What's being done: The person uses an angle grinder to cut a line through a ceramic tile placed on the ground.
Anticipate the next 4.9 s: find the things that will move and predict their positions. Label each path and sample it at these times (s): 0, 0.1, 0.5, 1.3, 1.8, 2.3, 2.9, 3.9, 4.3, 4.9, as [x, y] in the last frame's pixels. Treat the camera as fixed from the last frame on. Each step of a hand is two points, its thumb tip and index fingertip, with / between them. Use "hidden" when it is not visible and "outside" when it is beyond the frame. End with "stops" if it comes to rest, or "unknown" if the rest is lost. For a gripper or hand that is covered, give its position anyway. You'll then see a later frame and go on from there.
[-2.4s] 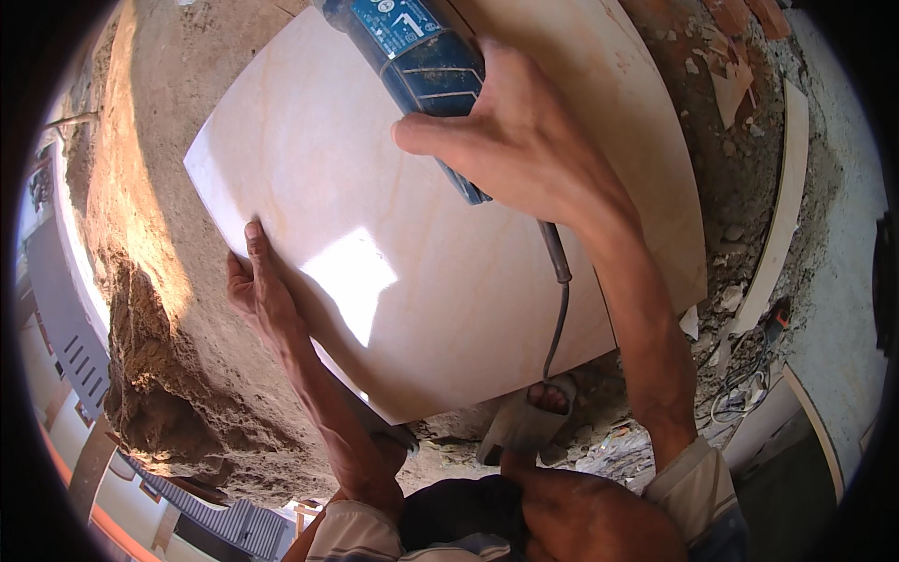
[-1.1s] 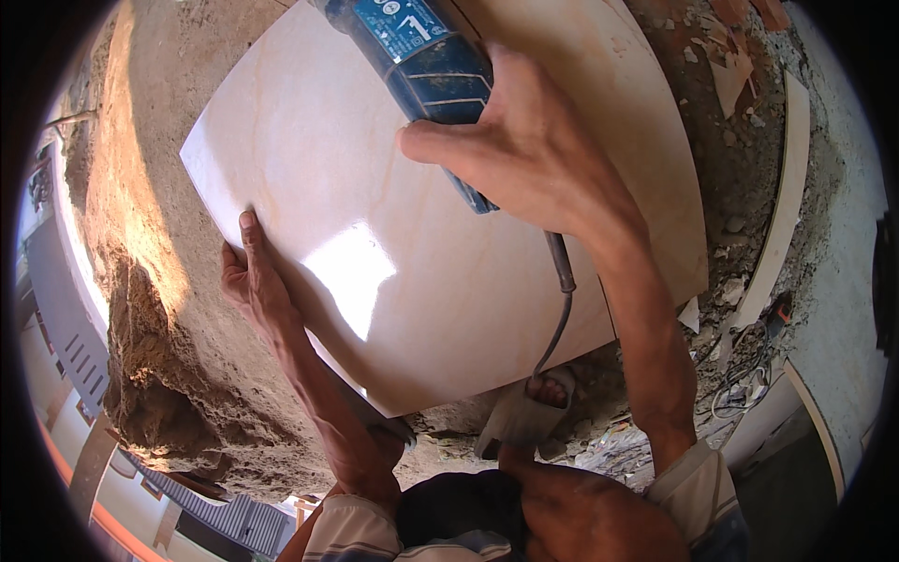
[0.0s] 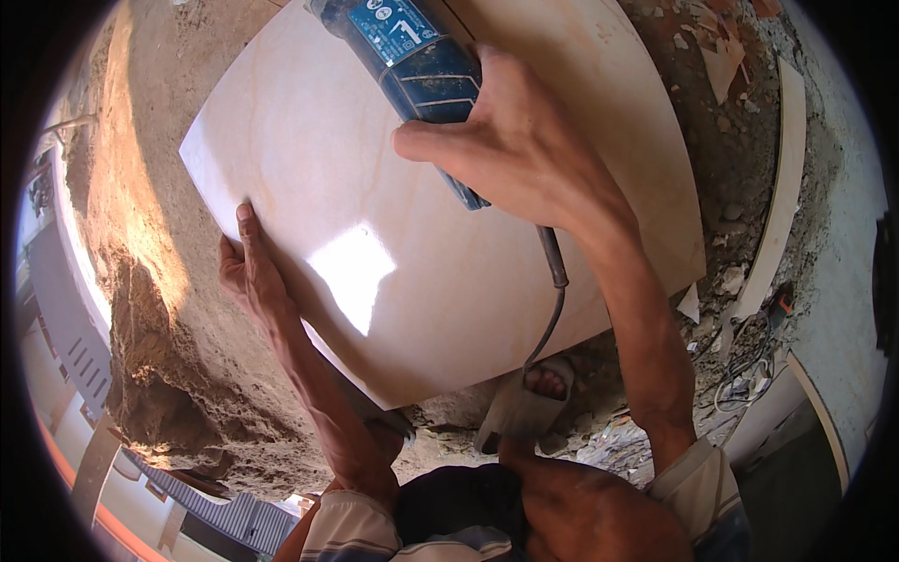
blue angle grinder: [396, 32] [396, 35] [403, 43] [415, 58] [418, 60] [434, 79] [437, 88] [453, 103] [465, 120] [463, 113]
left hand: [247, 202]/[260, 229] [247, 202]/[259, 228] [246, 202]/[261, 236] [244, 201]/[260, 242] [243, 199]/[262, 235] [245, 200]/[260, 240] [244, 200]/[259, 245] [243, 198]/[255, 247] [244, 201]/[256, 223] [243, 198]/[258, 238]
right hand: [422, 146]/[473, 150] [423, 147]/[476, 154] [431, 159]/[485, 169] [439, 176]/[494, 187] [442, 178]/[500, 191] [452, 198]/[499, 204] [454, 210]/[496, 186] [463, 228]/[498, 186] [473, 240]/[507, 193] [469, 235]/[503, 192]

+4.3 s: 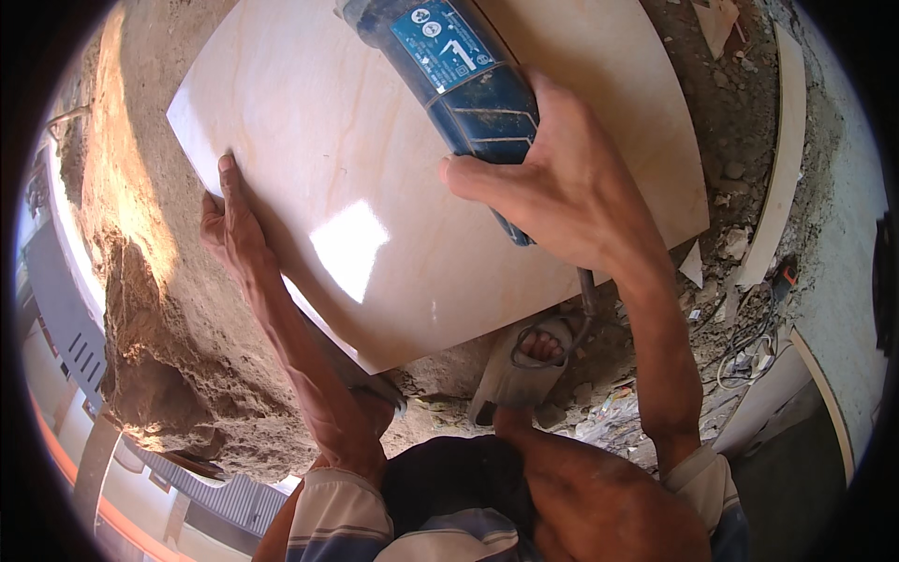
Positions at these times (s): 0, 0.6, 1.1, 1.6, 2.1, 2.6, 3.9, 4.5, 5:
blue angle grinder: [445, 52] [444, 46] [456, 66] [454, 64] [461, 68] [466, 81] [484, 110] [497, 130] [504, 138]
left hand: [229, 160]/[242, 184] [228, 157]/[243, 197] [227, 157]/[242, 196] [230, 158]/[244, 189] [231, 152]/[246, 179] [226, 152]/[236, 203] [227, 149]/[238, 199] [226, 150]/[241, 183] [227, 147]/[239, 187]
right hand: [455, 170]/[493, 128] [451, 165]/[488, 127] [463, 186]/[500, 137] [476, 188]/[503, 148] [478, 186]/[505, 151] [487, 206]/[511, 165] [486, 227]/[524, 171] [496, 248]/[533, 189] [500, 256]/[535, 197]

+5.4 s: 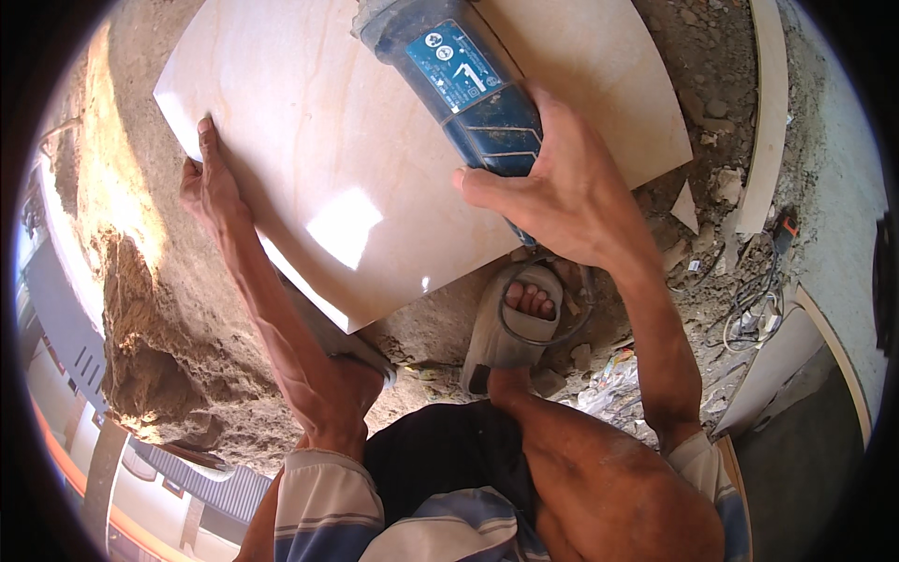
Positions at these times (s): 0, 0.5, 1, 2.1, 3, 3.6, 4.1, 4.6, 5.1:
blue angle grinder: [455, 69] [461, 76] [470, 89] [488, 114] [497, 127] [509, 143] [512, 147] [517, 157] [522, 167]
right hand: [460, 181]/[496, 130] [468, 189]/[504, 140] [476, 200]/[511, 147] [502, 219]/[527, 166] [506, 231]/[529, 170] [510, 249]/[535, 182] [513, 252]/[539, 187] [518, 265]/[540, 193] [521, 271]/[546, 200]

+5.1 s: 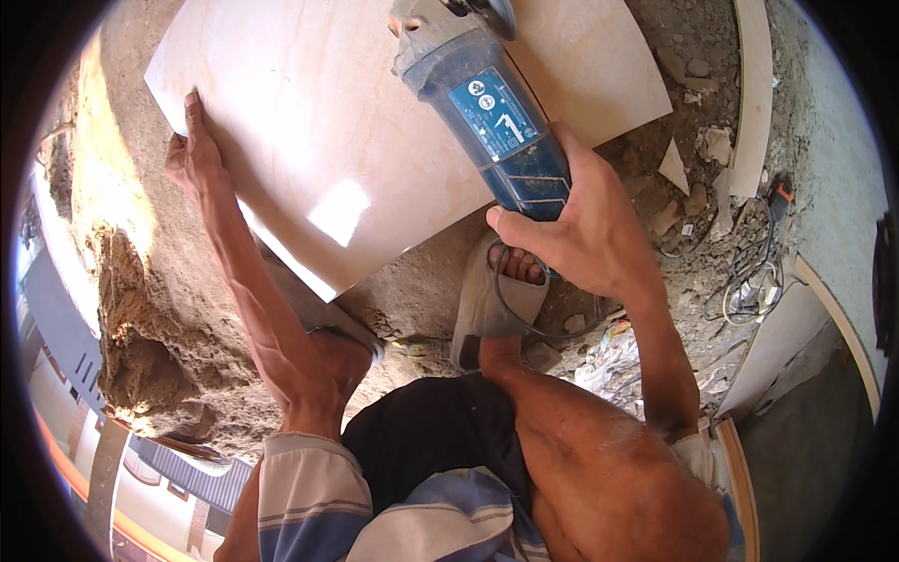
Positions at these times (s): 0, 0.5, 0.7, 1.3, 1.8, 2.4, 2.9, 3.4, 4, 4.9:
blue angle grinder: [494, 115] [504, 137] [498, 125] [508, 134] [525, 171] [502, 131] [526, 173] [540, 206] [508, 143] [527, 177]
left hand: [197, 99]/[206, 133] [198, 93]/[207, 137] [203, 91]/[209, 135] [206, 90]/[210, 130] [197, 96]/[198, 126] [195, 94]/[192, 128] [195, 93]/[182, 128] [196, 92]/[189, 128] stops
right hand: [498, 217]/[523, 151] [509, 235]/[534, 163] [504, 222]/[528, 149] [507, 232]/[534, 165] [522, 266]/[547, 200] [503, 232]/[530, 168] [525, 267]/[549, 200] [536, 291]/[556, 230] [509, 244]/[533, 179] [527, 273]/[548, 207]

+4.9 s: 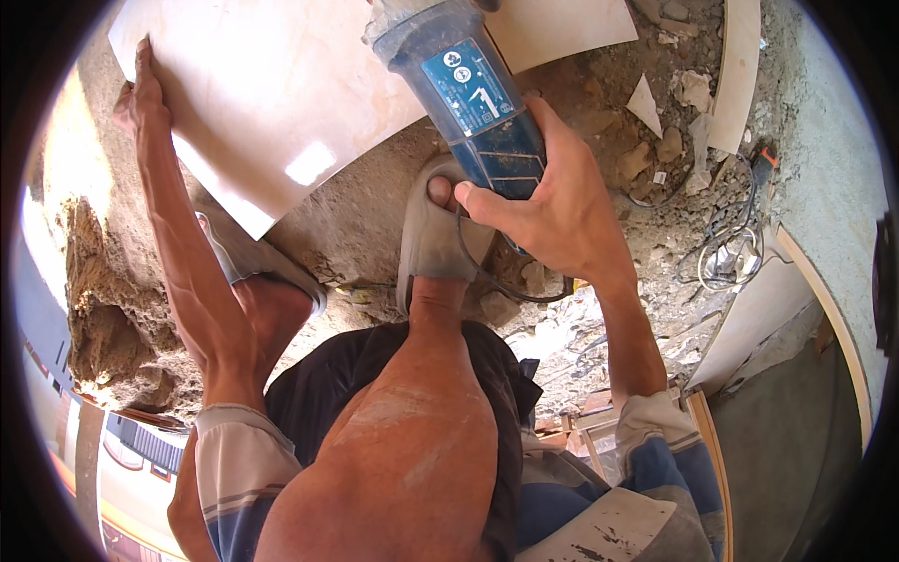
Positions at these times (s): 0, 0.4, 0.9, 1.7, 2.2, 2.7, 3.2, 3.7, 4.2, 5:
blue angle grinder: [469, 89] [486, 121] [502, 152] [524, 197] [527, 202] [487, 126] [453, 70] [466, 86] [470, 93] [485, 120]
right hand: [465, 191]/[496, 126] [479, 216]/[505, 151] [494, 240]/[516, 171] [515, 273]/[536, 209] [518, 275]/[539, 214] [485, 215]/[509, 151] [452, 168]/[489, 102] [461, 183]/[495, 116] [468, 193]/[496, 134] [482, 217]/[508, 152]

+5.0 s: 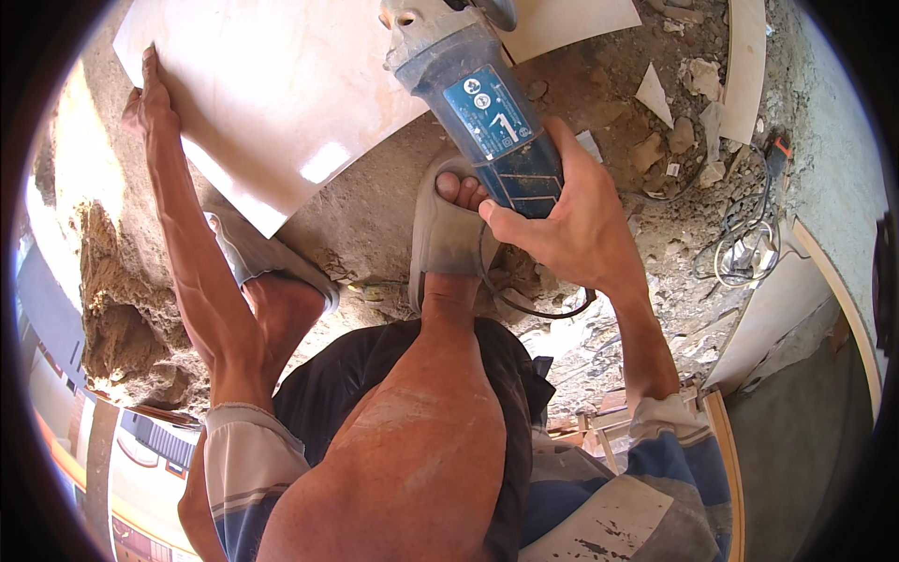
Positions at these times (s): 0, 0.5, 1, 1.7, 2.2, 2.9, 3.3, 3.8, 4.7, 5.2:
blue angle grinder: [487, 112] [486, 115] [513, 158] [506, 146] [528, 184] [504, 131] [477, 109] [476, 103] [500, 139] [511, 169]
right hand: [487, 210]/[512, 144] [488, 212]/[512, 148] [508, 245]/[530, 174] [506, 236]/[527, 164] [521, 261]/[541, 196] [505, 223]/[529, 154] [486, 202]/[509, 136] [482, 192]/[505, 131] [504, 224]/[522, 160] [514, 252]/[534, 190]

